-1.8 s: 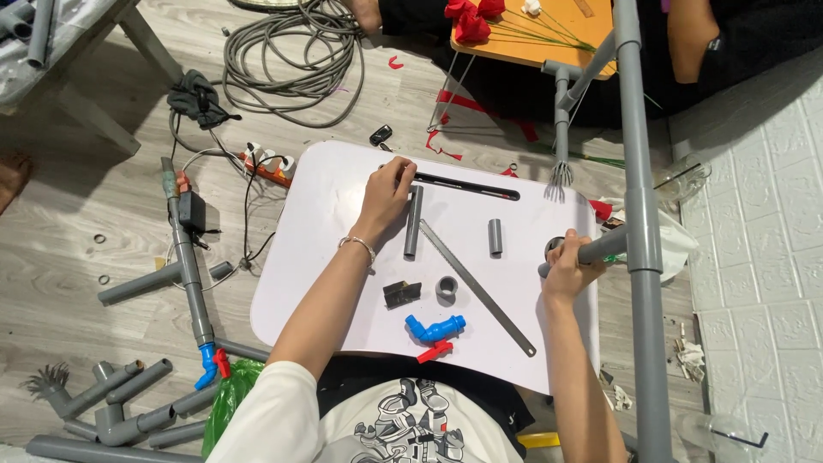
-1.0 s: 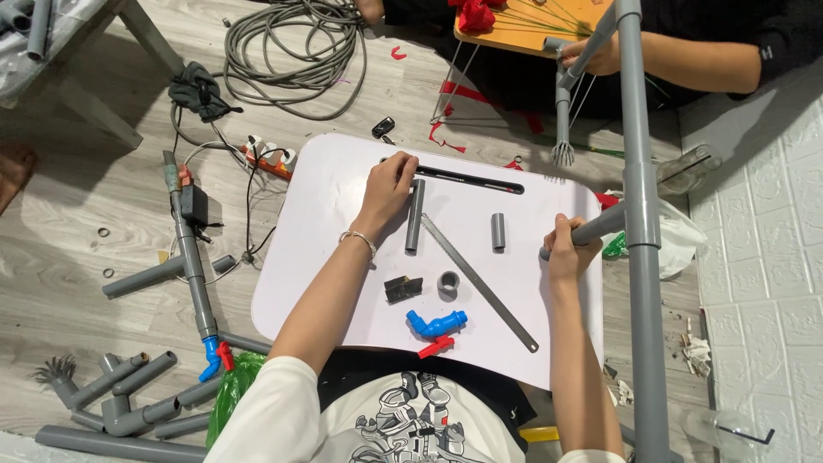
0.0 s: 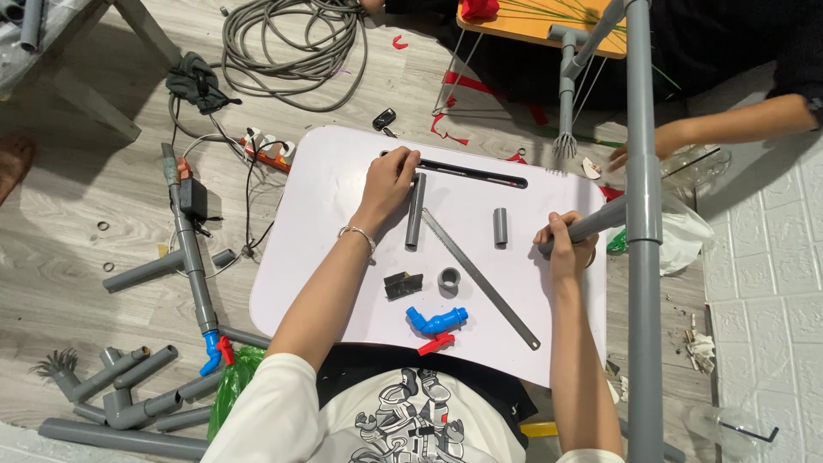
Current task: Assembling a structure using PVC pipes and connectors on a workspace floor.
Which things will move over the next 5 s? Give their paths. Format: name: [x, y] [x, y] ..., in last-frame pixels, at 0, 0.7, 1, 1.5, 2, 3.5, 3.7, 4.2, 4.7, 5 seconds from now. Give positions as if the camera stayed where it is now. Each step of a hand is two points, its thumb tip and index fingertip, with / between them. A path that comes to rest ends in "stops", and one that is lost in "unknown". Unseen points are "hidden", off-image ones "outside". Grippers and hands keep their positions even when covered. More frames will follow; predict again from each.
large gray PVC pipe frame: [642, 139] [623, 144] [581, 145] [564, 146] [597, 131] [578, 115] [580, 117] [582, 113] [609, 123] [618, 133]
short gray PVC pipe piece: [502, 226] [502, 226] [494, 232] [494, 229] [453, 222] stops
right hand: [552, 211]/[550, 232] [534, 218]/[537, 243] [504, 221]/[506, 248] [505, 221]/[500, 248] [520, 200]/[515, 229] [506, 193]/[506, 205] [517, 187]/[523, 186] [547, 156]/[560, 166] [579, 169]/[581, 186] [593, 181]/[595, 197]

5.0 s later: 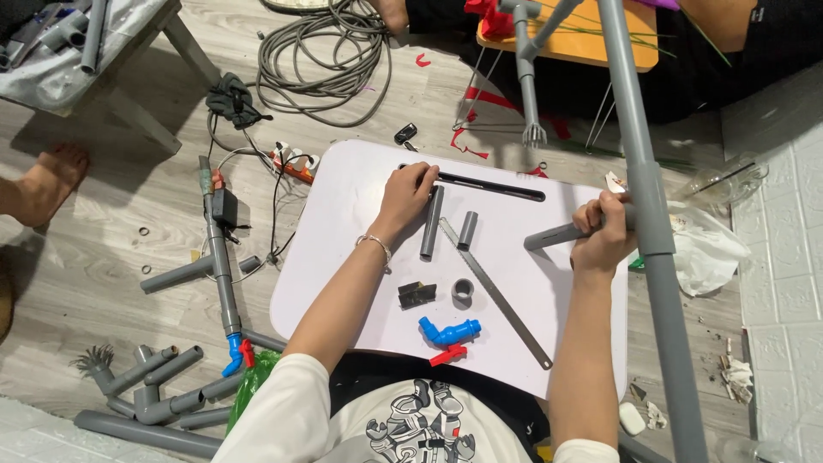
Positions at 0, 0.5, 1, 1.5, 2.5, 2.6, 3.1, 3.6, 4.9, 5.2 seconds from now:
large gray PVC pipe frame: [635, 141] [599, 136] [492, 147] [461, 168] stops
medium gray PVC pipe piece: [432, 223] [432, 223] [432, 223] [436, 222] [457, 225] [465, 228] [477, 227] stops
left hand: [435, 166]/[434, 185] [423, 158]/[425, 159] [407, 148]/[366, 124] [353, 111]/[326, 89] [354, 111]/[332, 93] [355, 110]/[333, 94] [354, 119]/[343, 113] [352, 109]/[352, 130] [353, 114]/[350, 142] [353, 114]/[350, 143]
right hand: [610, 190]/[612, 206] [593, 203]/[599, 215] [541, 230]/[550, 246] [544, 249]/[544, 224] [541, 254]/[546, 226] [543, 253]/[546, 226] [551, 235]/[554, 262] [550, 241]/[553, 267] [552, 238]/[547, 256] [553, 239]/[547, 252]

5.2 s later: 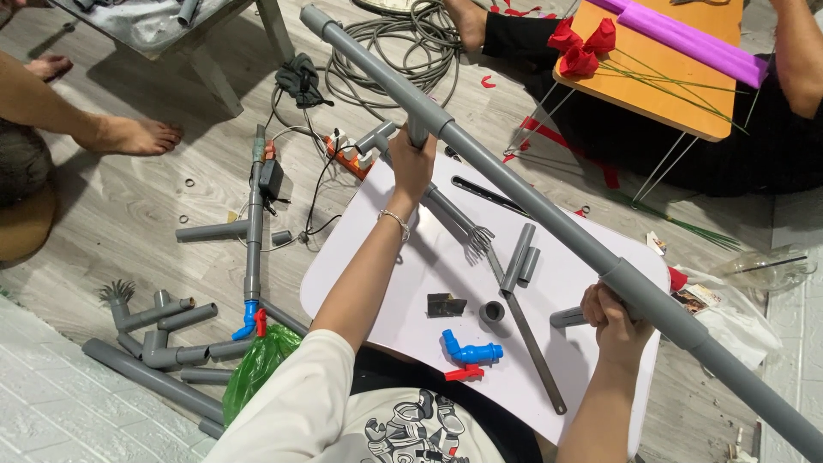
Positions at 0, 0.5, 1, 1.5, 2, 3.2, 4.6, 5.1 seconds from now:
large gray PVC pipe frame: [527, 197] [527, 198] [527, 200] [537, 193] [578, 197] [585, 205] [601, 178] [607, 179]
left hand: [432, 121]/[422, 148] [431, 124]/[423, 148] [432, 125]/[424, 151] [443, 134]/[435, 152] [472, 163]/[467, 171] [484, 182]/[479, 184] [482, 183]/[481, 167] [483, 187]/[475, 185]
right hand: [609, 291]/[598, 302] [607, 289]/[601, 314] [607, 294]/[605, 323] [627, 284]/[644, 268] [672, 288]/[678, 281] [647, 291]/[660, 283] [662, 273]/[679, 268] [672, 268]/[683, 269]

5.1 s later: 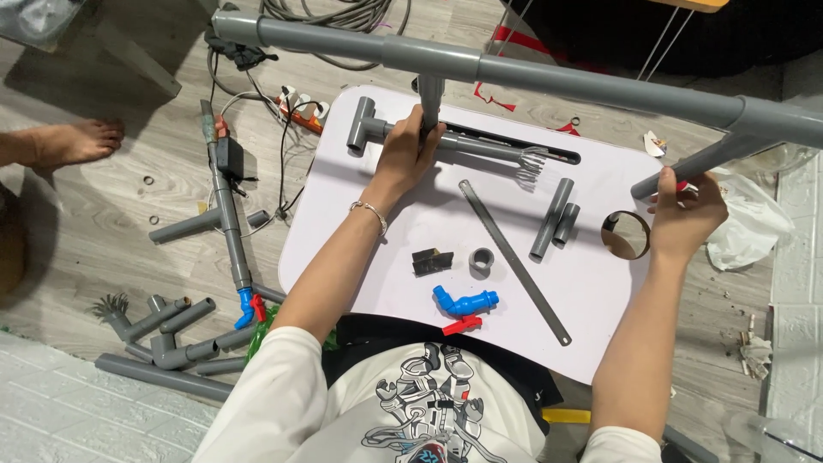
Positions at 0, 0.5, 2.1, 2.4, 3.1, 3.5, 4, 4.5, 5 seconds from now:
large gray PVC pipe frame: [579, 86] [567, 85] [498, 61] [573, 81] [579, 75] [565, 80] [582, 84] stops
left hand: [441, 127]/[431, 126] [431, 131]/[423, 129] [430, 126]/[420, 128] [442, 136]/[432, 137] [448, 116]/[445, 116] [448, 123]/[446, 122] [455, 124]/[449, 123] stops
right hand: [664, 172]/[676, 171] [624, 188]/[638, 173] unknown

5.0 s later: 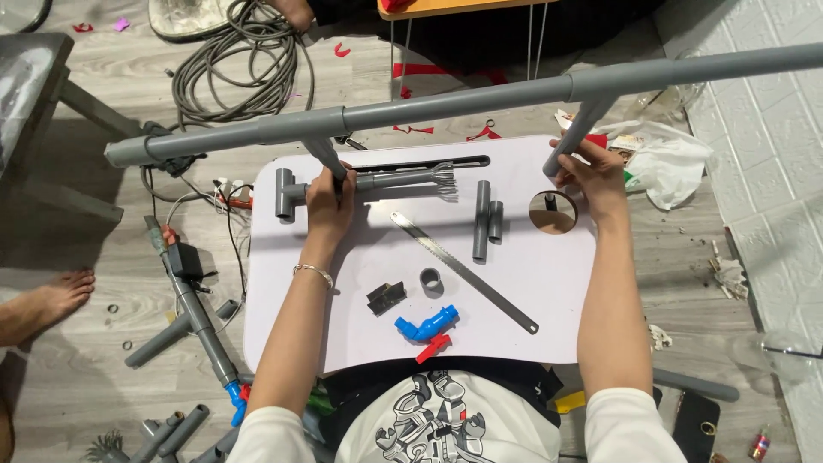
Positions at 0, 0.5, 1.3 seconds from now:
large gray PVC pipe frame: [457, 103] [427, 89] [397, 52]
left hand: [354, 171]/[351, 171] [346, 157]/[346, 157] [337, 151]/[329, 152]
right hand: [562, 158]/[565, 137] [544, 154]/[551, 153] [646, 361]/[692, 368]

